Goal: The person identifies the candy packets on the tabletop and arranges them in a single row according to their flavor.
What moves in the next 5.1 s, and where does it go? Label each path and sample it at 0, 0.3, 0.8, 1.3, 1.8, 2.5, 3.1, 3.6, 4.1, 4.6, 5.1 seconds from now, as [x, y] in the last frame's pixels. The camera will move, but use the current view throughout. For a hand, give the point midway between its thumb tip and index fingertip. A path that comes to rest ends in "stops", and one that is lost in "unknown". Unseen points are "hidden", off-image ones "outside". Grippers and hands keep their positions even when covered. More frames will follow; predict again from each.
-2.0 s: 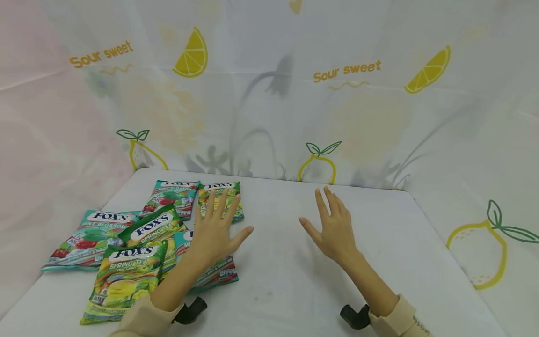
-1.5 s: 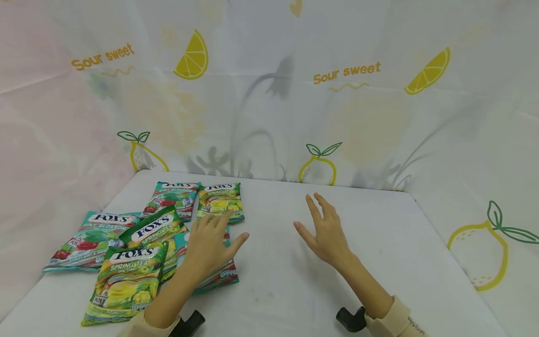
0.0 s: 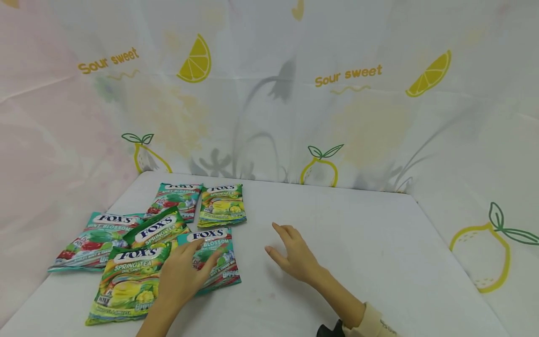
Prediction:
teal Fox's Mint Blossom candy packet: [211, 257] [211, 257] [211, 257] [211, 257] [211, 257] [215, 265] [222, 267] [234, 258] [252, 252] [268, 246] [282, 238]
left hand: [206, 249] [200, 255] [190, 265] [180, 276] [184, 286] [191, 289] [196, 284] [208, 273] [221, 263] [237, 256] [251, 250]
right hand: [265, 237] [258, 242] [248, 249] [241, 259] [234, 269] [233, 277] [235, 275] [246, 267] [259, 259] [272, 254] [286, 250]

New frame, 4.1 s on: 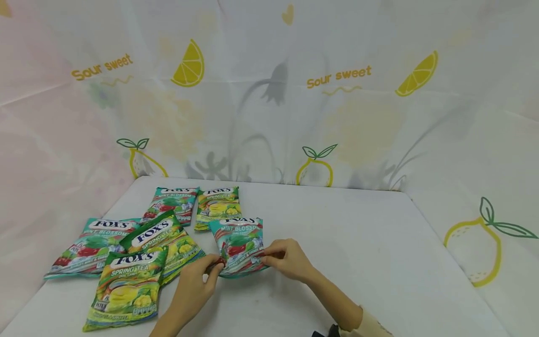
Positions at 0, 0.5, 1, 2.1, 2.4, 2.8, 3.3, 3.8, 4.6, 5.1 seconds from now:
teal Fox's Mint Blossom candy packet: [238, 245] [253, 240] [268, 235] [298, 223] [306, 221] [318, 220] [327, 222] [340, 223] [363, 226] [373, 230]
left hand: [218, 265] [233, 257] [248, 250] [279, 237] [287, 235] [300, 234] [312, 236] [326, 238] [350, 242] [360, 246]
right hand: [255, 260] [268, 254] [282, 250] [311, 239] [320, 236] [333, 235] [343, 238] [358, 239] [382, 240] [395, 243]

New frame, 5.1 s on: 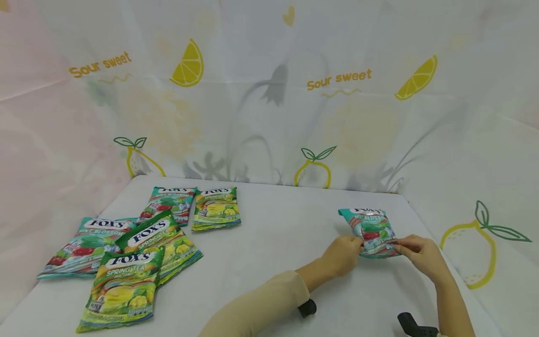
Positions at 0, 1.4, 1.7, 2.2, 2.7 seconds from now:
teal Fox's Mint Blossom candy packet: [371, 232] [389, 233] [389, 236] [385, 244] [390, 251]
left hand: [357, 248] [370, 249] [371, 252] [369, 260] [373, 270]
right hand: [392, 245] [409, 249] [409, 251] [409, 257] [418, 267]

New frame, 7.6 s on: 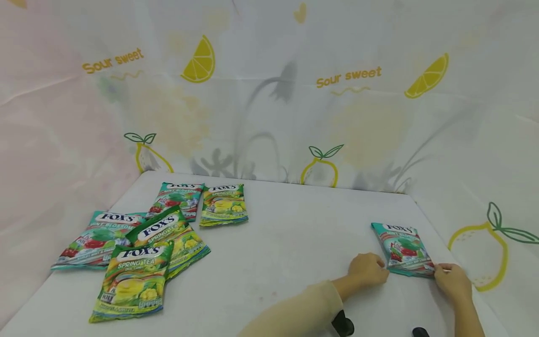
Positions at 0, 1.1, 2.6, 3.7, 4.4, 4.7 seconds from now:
left hand: [381, 271] [355, 267] [310, 249] [276, 241] [255, 234] [251, 236]
right hand: [439, 269] [403, 254] [343, 255] [312, 254] [292, 251] [283, 249]

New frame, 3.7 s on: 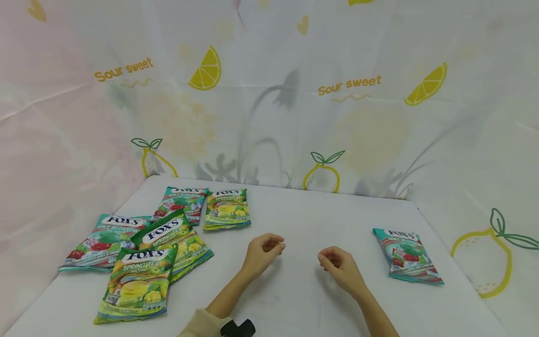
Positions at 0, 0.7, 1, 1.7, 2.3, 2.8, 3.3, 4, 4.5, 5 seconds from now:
left hand: [279, 245] [258, 237] [254, 239] [239, 243] [221, 236] [206, 231] [187, 230] [170, 222] [161, 218] [154, 214]
right hand: [314, 258] [294, 255] [285, 252] [269, 250] [252, 247] [237, 247] [227, 245] [210, 239] [201, 234] [194, 229]

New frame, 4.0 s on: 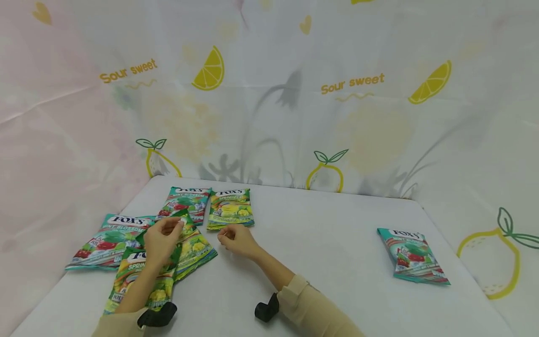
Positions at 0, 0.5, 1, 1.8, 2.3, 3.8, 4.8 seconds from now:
teal Fox's Mint Blossom candy packet: [185, 203] [185, 203] [185, 203] [185, 203] [186, 203] [194, 197] [192, 212]
left hand: [175, 221] [165, 217] [159, 214] [150, 216] unknown
right hand: [214, 238] [205, 233] [198, 228] [198, 230] [196, 230] [213, 208] [206, 215]

